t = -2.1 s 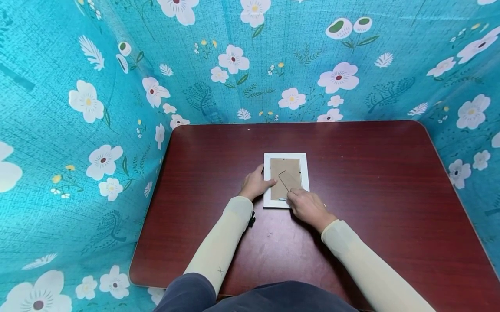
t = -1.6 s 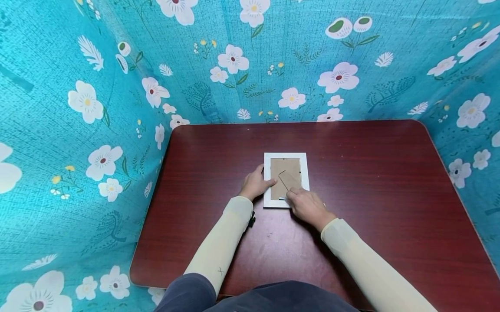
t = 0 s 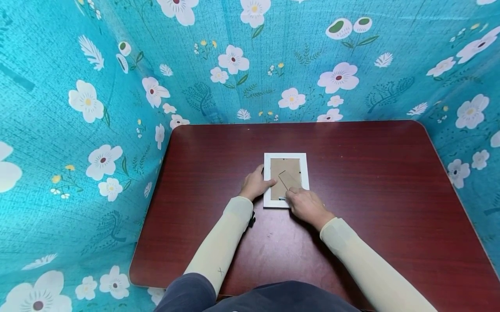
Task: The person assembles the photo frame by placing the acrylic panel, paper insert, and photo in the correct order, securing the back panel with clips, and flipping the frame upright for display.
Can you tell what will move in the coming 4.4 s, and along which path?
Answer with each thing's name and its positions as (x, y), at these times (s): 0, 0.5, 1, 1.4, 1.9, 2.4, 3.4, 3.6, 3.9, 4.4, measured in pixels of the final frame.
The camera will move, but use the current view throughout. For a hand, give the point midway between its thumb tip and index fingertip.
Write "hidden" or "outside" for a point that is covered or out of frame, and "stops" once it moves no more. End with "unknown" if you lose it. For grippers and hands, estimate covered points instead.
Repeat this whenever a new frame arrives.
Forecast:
screwdriver with black and yellow handle: (287, 200) (287, 201) (286, 200) (287, 199) (287, 197) (284, 185) (279, 174) stops
right hand: (294, 200) (293, 200) (294, 201) (293, 200) (293, 196) (290, 187) (285, 174) stops

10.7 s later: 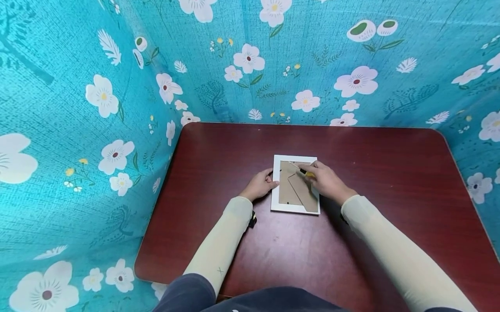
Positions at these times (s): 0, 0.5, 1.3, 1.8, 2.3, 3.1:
screwdriver with black and yellow handle: (306, 172) (324, 171) (347, 165) (360, 164) (364, 167) (365, 167)
right hand: (307, 173) (329, 172) (353, 165) (367, 165) (371, 167) (372, 167)

